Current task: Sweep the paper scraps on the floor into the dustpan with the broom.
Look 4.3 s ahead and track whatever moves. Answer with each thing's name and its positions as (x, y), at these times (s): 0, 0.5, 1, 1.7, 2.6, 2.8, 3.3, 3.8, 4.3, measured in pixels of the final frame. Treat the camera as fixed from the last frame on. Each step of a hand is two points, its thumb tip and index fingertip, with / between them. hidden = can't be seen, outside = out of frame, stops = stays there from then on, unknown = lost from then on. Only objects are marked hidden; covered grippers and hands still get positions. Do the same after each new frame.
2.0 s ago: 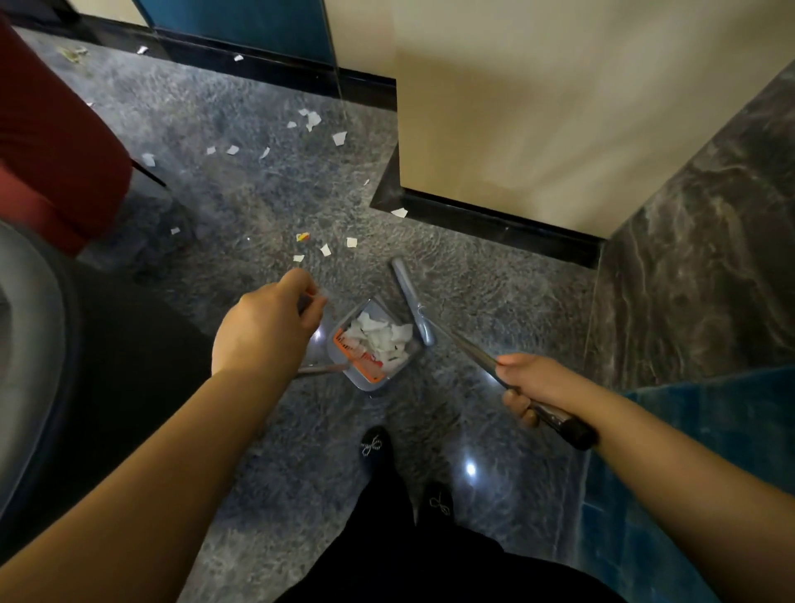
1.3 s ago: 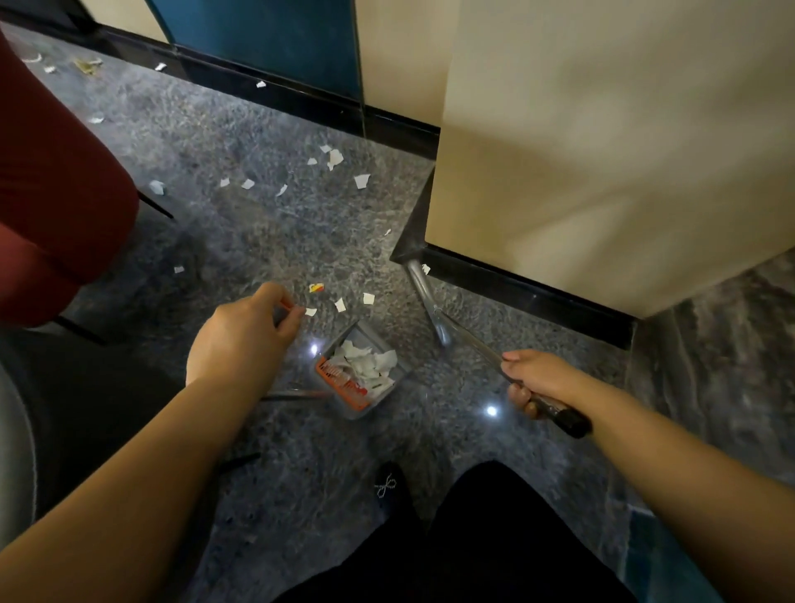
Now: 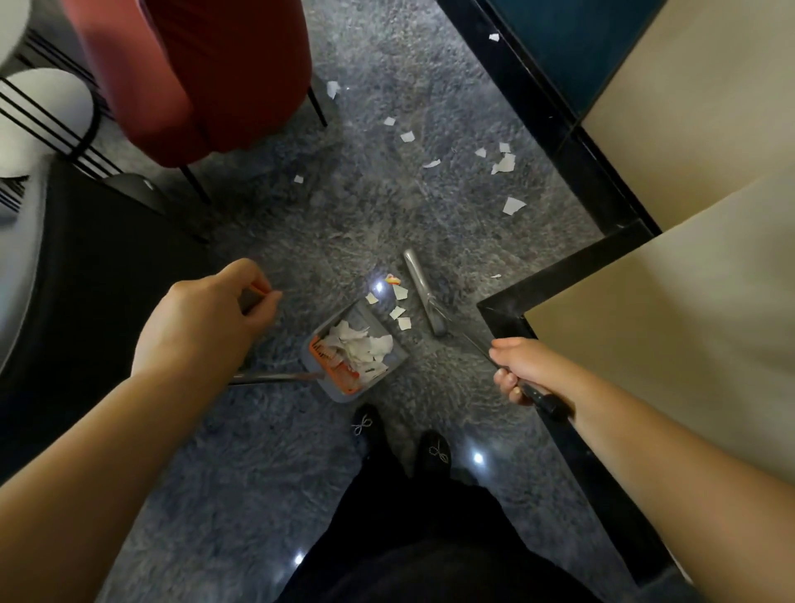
gray broom with metal handle: (462, 332) (436, 286) (374, 301) (377, 303) (555, 215) (577, 200) (542, 192) (514, 175) (510, 135)
gray dustpan with orange comb: (355, 352) (296, 310) (265, 297) (267, 302) (455, 164) (482, 144) (491, 124) (471, 109) (428, 70)
left hand: (278, 288)/(265, 294) (247, 237)/(233, 242) (237, 212)/(220, 217) (226, 213)/(212, 217) (450, 93)/(436, 94) (496, 71)/(483, 71) (493, 51)/(484, 47) (484, 45)/(472, 45) outside
right hand: (492, 353)/(489, 341) (460, 306)/(455, 304) (400, 319)/(400, 312) (412, 313)/(410, 309) (578, 230)/(569, 231) (597, 218)/(584, 217) (558, 216)/(547, 215) (541, 190)/(538, 195) (530, 146)/(527, 152)

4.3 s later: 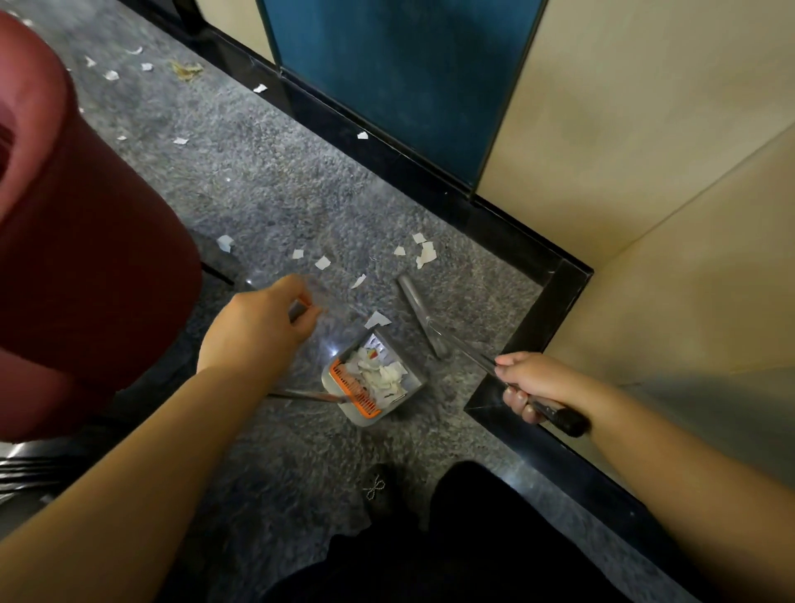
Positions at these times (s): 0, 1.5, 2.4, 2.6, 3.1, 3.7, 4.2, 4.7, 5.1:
gray broom with metal handle: (467, 349) (382, 274) (238, 298) (202, 321) (185, 316) (277, 279) (341, 241) (377, 217) (367, 254)
gray dustpan with orange comb: (373, 378) (311, 276) (171, 359) (140, 378) (125, 382) (176, 339) (244, 294) (268, 268) (278, 269)
large white paper scrap: (378, 320) (378, 320) (378, 320) (378, 320) (378, 320) (378, 320) (378, 320) (378, 320) (340, 313)
left hand: (317, 304)/(304, 306) (260, 222)/(249, 231) (85, 350)/(70, 364) (52, 371)/(36, 386) (40, 395)/(23, 408) (108, 333)/(95, 342) (179, 276)/(169, 284) (200, 239)/(188, 246) (210, 236)/(198, 245)
right hand: (498, 367)/(490, 358) (413, 258)/(403, 263) (268, 279)/(262, 284) (224, 304)/(222, 312) (206, 299)/(203, 301) (305, 263)/(302, 266) (368, 227)/(370, 232) (403, 209)/(397, 214) (393, 242)/(386, 246)

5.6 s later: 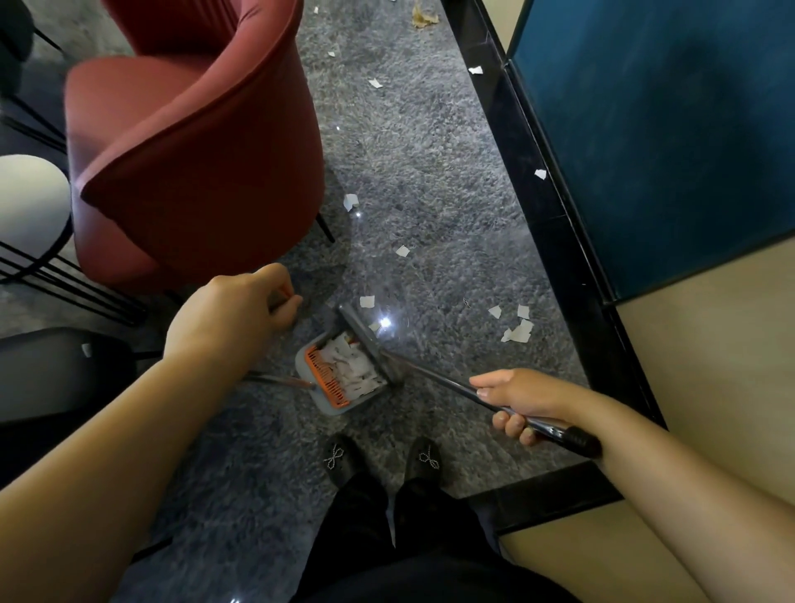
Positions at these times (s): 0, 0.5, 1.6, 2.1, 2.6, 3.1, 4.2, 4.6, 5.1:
gray broom with metal handle: (437, 378) (426, 298) (380, 365) (505, 337) (629, 310) (605, 319) (547, 308) (532, 337) (439, 330)
gray dustpan with orange comb: (345, 369) (317, 354) (257, 353) (394, 287) (529, 243) (540, 223) (469, 229) (428, 254) (393, 261)
left hand: (299, 293)/(278, 297) (259, 282)/(240, 286) (234, 267)/(219, 270) (366, 225)/(355, 218) (536, 161)/(525, 155) (542, 144)/(534, 139) (464, 140)/(455, 135) (432, 176)/(428, 166) (398, 201)/(391, 191)
right hand: (480, 391)/(466, 380) (447, 320)/(450, 302) (419, 395)/(422, 386) (523, 387)/(526, 377) (644, 347)/(644, 345) (621, 361)/(616, 364) (567, 341)/(561, 336) (545, 371)/(541, 367) (462, 360)/(455, 353)

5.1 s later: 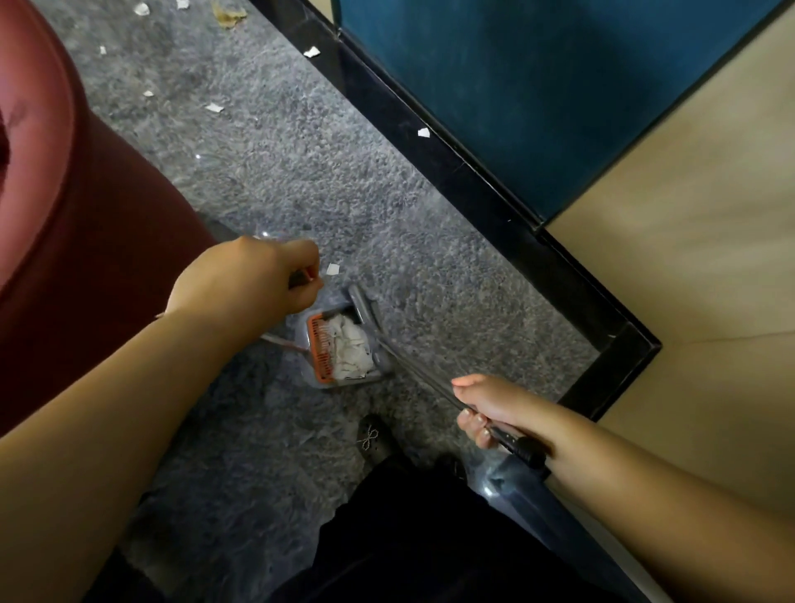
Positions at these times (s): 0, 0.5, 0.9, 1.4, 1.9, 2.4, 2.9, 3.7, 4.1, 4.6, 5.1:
gray broom with metal handle: (420, 370) (420, 322) (377, 238) (307, 152) (265, 149) (316, 178) (339, 228) (369, 252) (374, 273) (410, 173) (454, 31)
gray dustpan with orange comb: (344, 347) (321, 337) (264, 297) (233, 217) (222, 188) (237, 188) (261, 222) (279, 264) (296, 278) (331, 166) outside
white paper scrap: (251, 245) (251, 245) (251, 245) (251, 245) (251, 245) (288, 275) hidden hidden hidden hidden hidden
left hand: (316, 281)/(303, 274) (248, 272)/(231, 272) (173, 235)/(153, 234) (161, 175)/(144, 181) (152, 162)/(139, 171) (176, 171)/(164, 183) (197, 188)/(188, 200) (211, 201)/(201, 215) (230, 205)/(217, 219) (249, 107)/(231, 118) outside
right hand: (456, 389)/(446, 385) (459, 334)/(447, 327) (411, 246)/(404, 241) (339, 140)/(334, 148) (290, 134)/(285, 143) (356, 162)/(350, 173) (379, 216)/(375, 223) (405, 258)/(402, 259) (424, 277)/(410, 267) (461, 197)/(450, 195) (500, 53)/(490, 49)

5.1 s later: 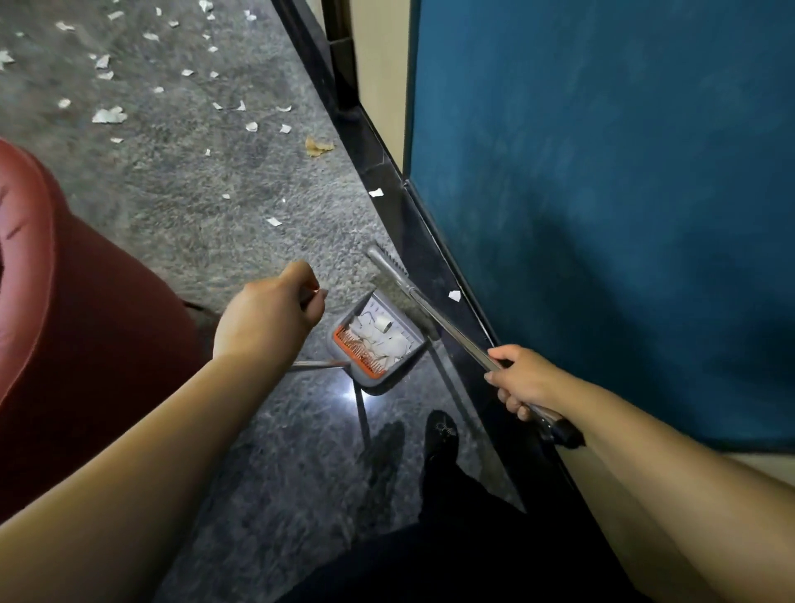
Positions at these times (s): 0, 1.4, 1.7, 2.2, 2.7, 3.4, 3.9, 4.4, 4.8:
gray broom with metal handle: (450, 327) (459, 265) (459, 259) (431, 282) (435, 259) (379, 184) (374, 105) (357, 71) (334, 66)
gray dustpan with orange comb: (378, 341) (404, 235) (393, 243) (382, 249) (367, 253) (280, 170) (279, 62) (256, 14) outside
small white paper scrap: (375, 193) (375, 193) (375, 193) (375, 193) (375, 193) (375, 193) (375, 193) (375, 193) (363, 176)
left hand: (326, 291)/(309, 291) (379, 187)/(368, 185) (372, 198)/(361, 196) (370, 193)/(361, 192) (344, 199)/(331, 197) (224, 126)/(213, 130) (220, 22)/(210, 27) outside outside
right hand: (487, 375)/(486, 351) (490, 290)/(484, 282) (484, 280)/(481, 275) (465, 305)/(458, 299) (466, 281)/(462, 275) (404, 201)/(407, 196) (393, 113)/(392, 116) (373, 85)/(370, 82) (346, 75)/(339, 77)

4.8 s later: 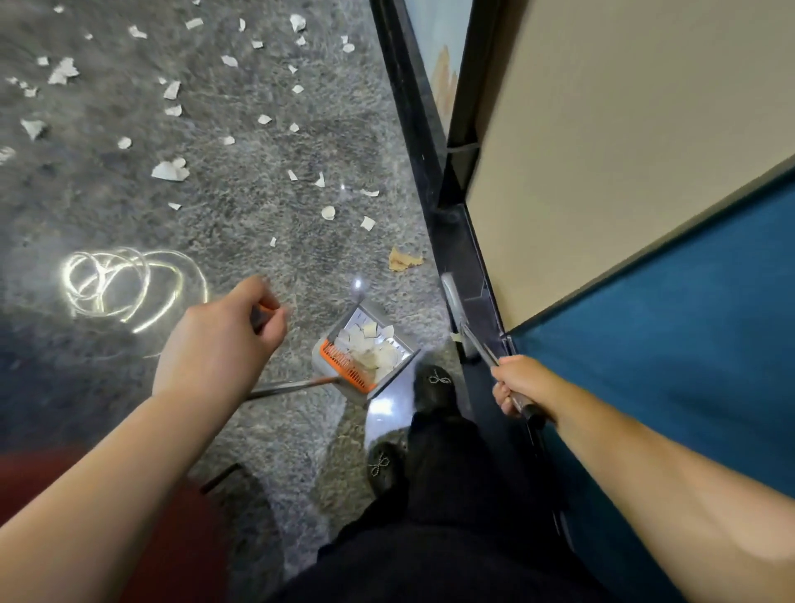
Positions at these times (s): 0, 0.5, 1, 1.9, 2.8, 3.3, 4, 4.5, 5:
gray broom with metal handle: (479, 347) (391, 234) (332, 252) (288, 313) (315, 132) (262, 175) (249, 185) (268, 106) (299, 59)
gray dustpan with orange comb: (365, 349) (296, 247) (242, 309) (189, 379) (198, 170) (172, 176) (107, 193) (152, 93) (182, 26)
crumpled yellow-brown scrap: (404, 260) (345, 243) (313, 242) (313, 242) (340, 169) (342, 176) stops
small white paper scrap: (456, 337) (361, 270) (366, 210) stops
left hand: (288, 306)/(275, 311) (218, 242)/(205, 250) (161, 315)/(139, 329) (123, 399)/(109, 416) (138, 202)/(127, 211) (99, 207)/(84, 212) (61, 211)/(38, 212) (90, 99)/(80, 102) outside/(111, 1)
right hand: (498, 378)/(484, 367) (413, 249)/(405, 244) (369, 255)/(360, 249) (320, 291)/(310, 296) (341, 122)/(332, 133) (295, 162)/(290, 168) (275, 180)/(270, 184) (289, 107)/(288, 110) (320, 66)/(324, 69)

